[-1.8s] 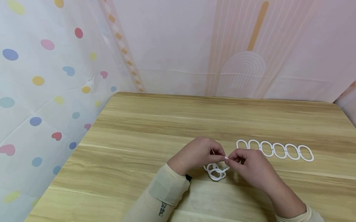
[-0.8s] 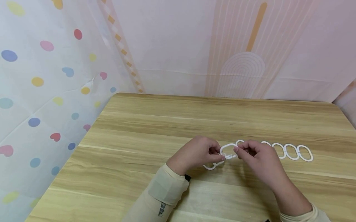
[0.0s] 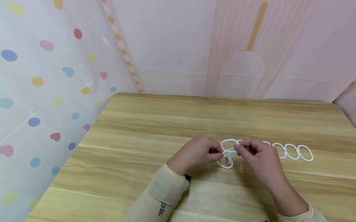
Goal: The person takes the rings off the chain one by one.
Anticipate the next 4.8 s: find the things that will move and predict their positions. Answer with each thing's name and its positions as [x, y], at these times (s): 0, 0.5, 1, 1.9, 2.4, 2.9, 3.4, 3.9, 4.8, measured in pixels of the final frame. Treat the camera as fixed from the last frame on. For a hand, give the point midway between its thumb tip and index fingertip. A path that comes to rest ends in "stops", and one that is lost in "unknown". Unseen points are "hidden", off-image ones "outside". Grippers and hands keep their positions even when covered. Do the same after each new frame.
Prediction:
white plastic oval ring: [230, 146] [229, 145] [226, 147] [223, 149] [224, 148] [230, 147] [242, 151] [246, 150] [253, 159]
white plastic oval ring: [227, 152] [228, 153] [226, 155] [225, 165] stops
white plastic oval ring: [229, 159] [229, 160] [228, 161] [230, 168] stops
white plastic oval ring: [224, 163] [225, 163] [225, 164] [229, 171] stops
left hand: [214, 156] [214, 157] [212, 160] [208, 163] stops
right hand: [227, 146] [225, 147] [223, 149] [220, 152] [220, 150] [227, 144] [231, 141] [235, 140] [240, 150]

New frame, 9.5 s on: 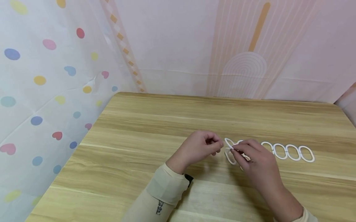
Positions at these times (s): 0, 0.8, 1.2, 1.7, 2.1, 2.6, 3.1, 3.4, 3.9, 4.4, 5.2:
white plastic oval ring: [230, 144] [234, 140] [234, 140] [238, 141] [237, 142] [237, 142] [234, 146] [235, 144] [235, 142] [234, 144] [233, 144]
white plastic oval ring: [229, 152] [231, 148] [231, 148] [231, 149] [229, 149] [235, 149] [231, 155] [230, 154] [225, 148] [222, 145] [220, 143]
white plastic oval ring: [230, 158] [228, 159] [232, 158] [230, 161] [228, 160] [234, 156] [230, 161] [226, 163] [223, 158] [219, 157] [217, 154]
left hand: [214, 146] [221, 151] [219, 151] [217, 149] [217, 150] [216, 147] [222, 152] [220, 149] [216, 142] [213, 139] [211, 137]
right hand: [223, 150] [228, 146] [228, 146] [232, 143] [231, 143] [232, 142] [229, 145] [231, 143] [231, 144] [229, 145] [226, 145]

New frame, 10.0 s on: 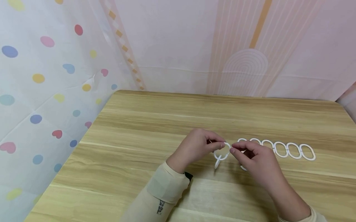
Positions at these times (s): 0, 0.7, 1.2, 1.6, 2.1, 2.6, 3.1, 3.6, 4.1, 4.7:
white plastic oval ring: [222, 151] [221, 156] [225, 152] [227, 147] [231, 144] [232, 144] [231, 145] [229, 146] stops
white plastic oval ring: [217, 162] [217, 166] [219, 163] [222, 158] [226, 151] [227, 154] [227, 154] [227, 156] [228, 159] [232, 171]
left hand: [216, 144] [219, 151] [218, 149] [217, 149] [214, 153] [213, 154] [213, 154] [213, 157] [213, 162] [214, 169]
right hand: [222, 148] [217, 151] [222, 150] [226, 147] [230, 143] [230, 143] [229, 144] stops

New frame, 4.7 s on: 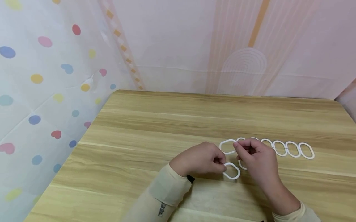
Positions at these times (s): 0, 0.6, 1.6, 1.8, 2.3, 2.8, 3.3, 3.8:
white plastic oval ring: [229, 147] [236, 149] [260, 154] [266, 156] [272, 162] stops
white plastic oval ring: [231, 171] [229, 166] [226, 162] [225, 161] [225, 162] [225, 161] [226, 160] [228, 149]
left hand: [213, 169] [211, 164] [206, 161] [206, 161] [206, 161] [207, 161] [207, 160] [211, 152]
right hand: [227, 145] [230, 142] [249, 146] [253, 147] [260, 154] [262, 156] [260, 153] [252, 148]

